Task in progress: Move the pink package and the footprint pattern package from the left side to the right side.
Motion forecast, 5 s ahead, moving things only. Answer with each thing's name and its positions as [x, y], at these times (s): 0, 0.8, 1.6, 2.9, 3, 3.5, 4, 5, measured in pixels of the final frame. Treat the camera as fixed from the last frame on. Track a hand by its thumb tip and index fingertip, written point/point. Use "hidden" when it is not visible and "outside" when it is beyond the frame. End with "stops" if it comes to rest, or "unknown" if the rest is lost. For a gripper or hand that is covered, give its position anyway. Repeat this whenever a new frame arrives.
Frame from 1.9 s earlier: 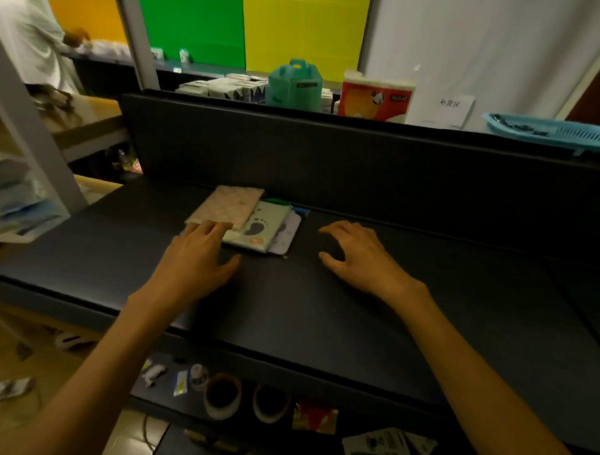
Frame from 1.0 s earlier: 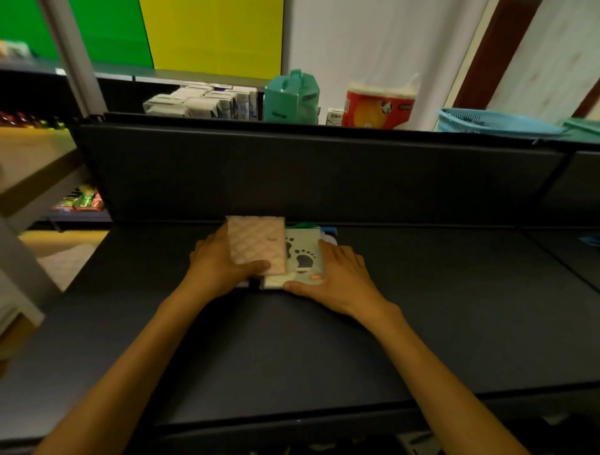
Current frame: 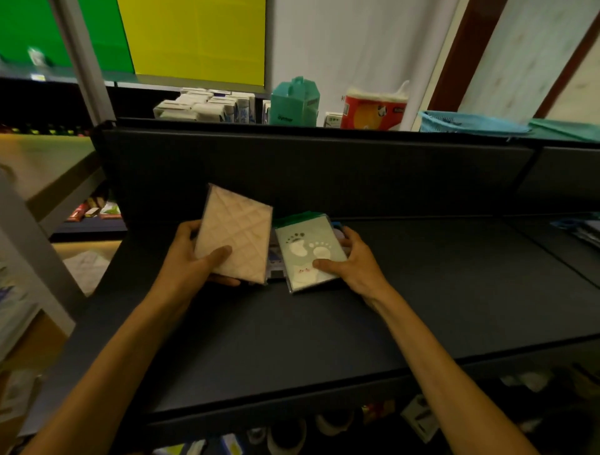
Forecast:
pink quilted package: [234, 235] [425, 254] outside outside outside outside outside outside
footprint pattern package: [310, 251] [519, 277] outside outside outside stops
left hand: [228, 246]/[209, 217] [424, 273]/[404, 219] outside outside outside outside outside outside
right hand: [313, 263]/[339, 227] [546, 294]/[561, 261] outside outside outside outside outside outside

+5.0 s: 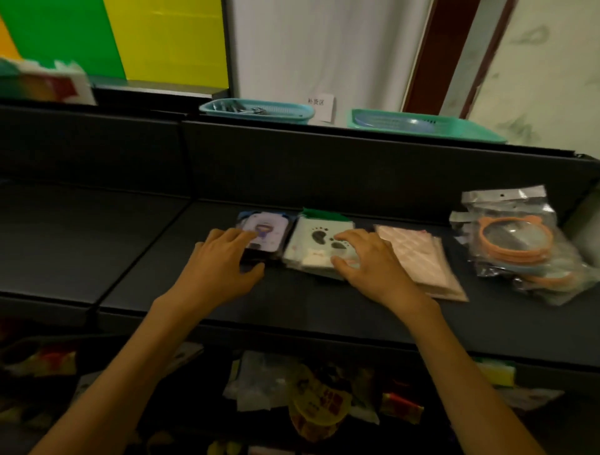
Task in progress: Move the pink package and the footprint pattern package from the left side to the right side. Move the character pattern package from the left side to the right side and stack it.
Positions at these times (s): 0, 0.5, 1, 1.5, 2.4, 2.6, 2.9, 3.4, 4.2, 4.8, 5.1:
cartoon character package: hidden outside outside outside outside outside outside outside outside outside [36, 359]
left hand: [264, 263]/[257, 227] [56, 285]/[59, 244] outside outside outside outside outside outside outside outside outside
right hand: [332, 257]/[334, 233] [143, 261]/[156, 235] [24, 242]/[40, 218] outside outside outside outside outside outside outside outside/[27, 371]

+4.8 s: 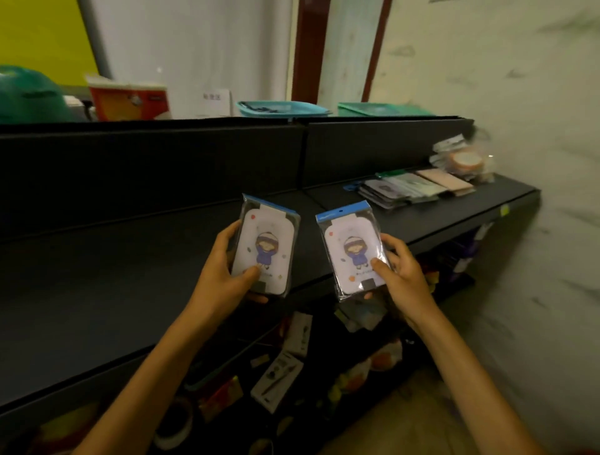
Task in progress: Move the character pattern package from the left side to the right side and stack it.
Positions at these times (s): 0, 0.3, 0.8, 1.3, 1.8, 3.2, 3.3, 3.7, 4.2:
cartoon character package: [266, 247] [361, 243] [408, 213] [378, 179] [362, 176] [386, 184] [387, 185] [387, 185] [379, 187]
cartoon character package: [353, 250] [444, 257] [474, 231] [426, 186] [391, 180] [405, 185] [405, 185] hidden hidden
stack of cartoon character packages: [382, 192] [382, 192] [382, 192] [382, 192] [382, 192] [382, 192] [382, 192] [379, 196] [371, 196]
left hand: [262, 267]/[244, 220] [362, 260]/[344, 218] [410, 223]/[396, 193] [382, 186]/[368, 162] [370, 183]/[354, 161] [397, 182]/[376, 176] [398, 184]/[375, 176] [396, 184]/[369, 174] [391, 186]/[369, 187]
right hand: [372, 258]/[377, 237] [466, 267]/[469, 248] [491, 237]/[494, 222] [438, 188]/[439, 176] [401, 178]/[397, 171] [422, 176]/[415, 169] [422, 176]/[415, 169] [406, 182]/[397, 175] [393, 187]/[383, 179]

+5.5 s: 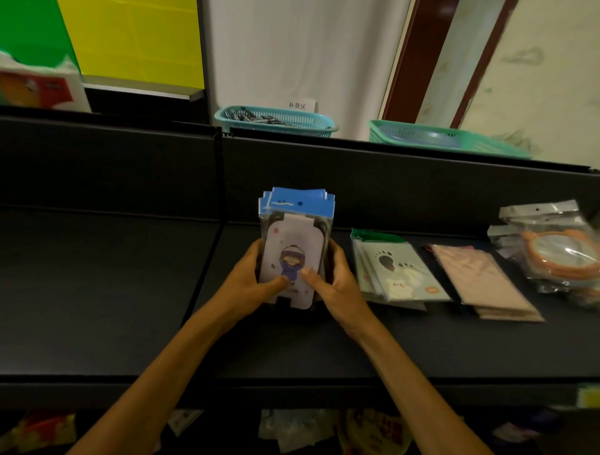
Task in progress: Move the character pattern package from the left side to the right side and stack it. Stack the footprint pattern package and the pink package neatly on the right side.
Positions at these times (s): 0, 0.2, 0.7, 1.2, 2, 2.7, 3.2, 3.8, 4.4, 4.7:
cartoon character package: [292, 258] [300, 256] [302, 254] [294, 255] [291, 251] [277, 253] [267, 254] stops
stack of cartoon character packages: [296, 249] [302, 240] [304, 241] [296, 244] [292, 247] [277, 261] [265, 263] stops
left hand: [289, 278]/[279, 238] [295, 276]/[277, 226] [296, 278]/[277, 224] [288, 280]/[271, 232] [284, 270]/[266, 240] [275, 260]/[253, 270] [335, 258]/[317, 220] [396, 278]/[361, 249] [383, 268]/[346, 245] [380, 267]/[369, 260]
right hand: [303, 274]/[318, 240] [307, 274]/[322, 237] [301, 276]/[309, 248] [293, 277]/[307, 246] [297, 270]/[310, 245] [285, 259]/[297, 265] [365, 257]/[372, 237] [402, 267]/[408, 240] [396, 274]/[407, 239] [399, 274]/[408, 240]

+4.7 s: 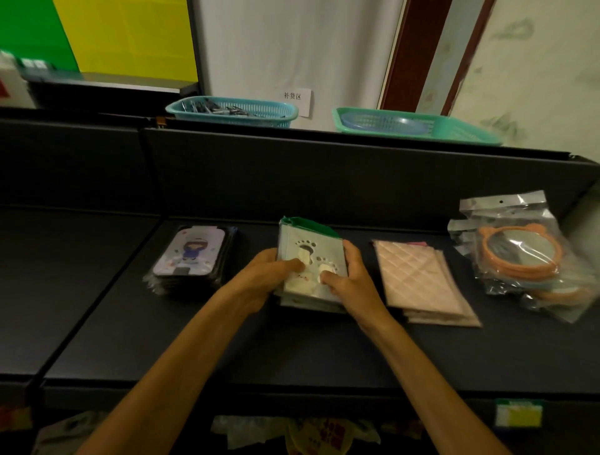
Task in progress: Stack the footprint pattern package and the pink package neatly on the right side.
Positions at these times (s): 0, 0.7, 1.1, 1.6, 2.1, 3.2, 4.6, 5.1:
pink quilted package: [417, 276] [417, 276] [417, 276] [417, 276] [417, 276] [422, 271] [429, 255] [401, 262]
footprint pattern package: [312, 262] [313, 243] [317, 245] [305, 257] [304, 265] [293, 266] stops
stack of footprint pattern packages: [312, 266] [314, 237] [318, 239] [305, 256] [304, 270] [289, 270] stops
stack of pink quilted packages: [425, 283] [425, 283] [425, 283] [425, 283] [425, 283] [420, 285] [427, 248] [400, 259]
left hand: [302, 265]/[296, 257] [310, 266]/[285, 216] [306, 268]/[283, 215] [294, 267]/[282, 248] [295, 267]/[272, 247] [437, 288]/[396, 254] [433, 279]/[408, 227] [409, 275]/[379, 242]
right hand: [321, 272]/[339, 236] [317, 268]/[337, 229] [320, 270]/[338, 236] [315, 267]/[324, 258] [314, 266]/[332, 257] [435, 284]/[454, 255] [438, 279]/[455, 246] [426, 273]/[428, 259]

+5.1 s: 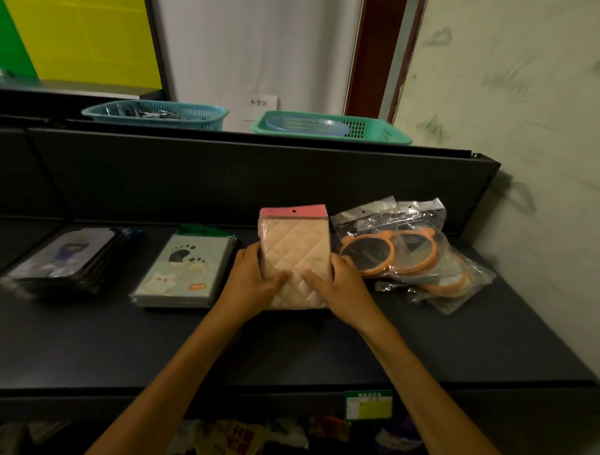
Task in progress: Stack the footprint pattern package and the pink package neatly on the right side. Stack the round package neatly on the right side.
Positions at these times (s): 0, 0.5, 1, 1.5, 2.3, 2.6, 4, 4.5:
pink quilted package: [295, 260] [296, 272] [284, 273] stops
stack of pink quilted packages: [295, 257] [296, 275] [283, 276] stops
bunch of bagged round orange mirrors: [409, 255] [409, 255] [409, 255] [406, 251] [415, 251] [416, 248] [430, 234] [432, 240]
left hand: [291, 272]/[269, 240] [291, 264]/[271, 228] [384, 270]/[366, 238] [420, 262]/[382, 235] [405, 251]/[372, 237] [404, 244]/[376, 227] [426, 273]/[406, 232] [426, 274]/[401, 220]
right hand: [304, 269]/[317, 256] [312, 265]/[328, 241] [415, 269]/[429, 242] [444, 249]/[463, 232] [452, 243]/[438, 238] [448, 246]/[437, 243] [440, 262]/[438, 233] [429, 265]/[465, 211]

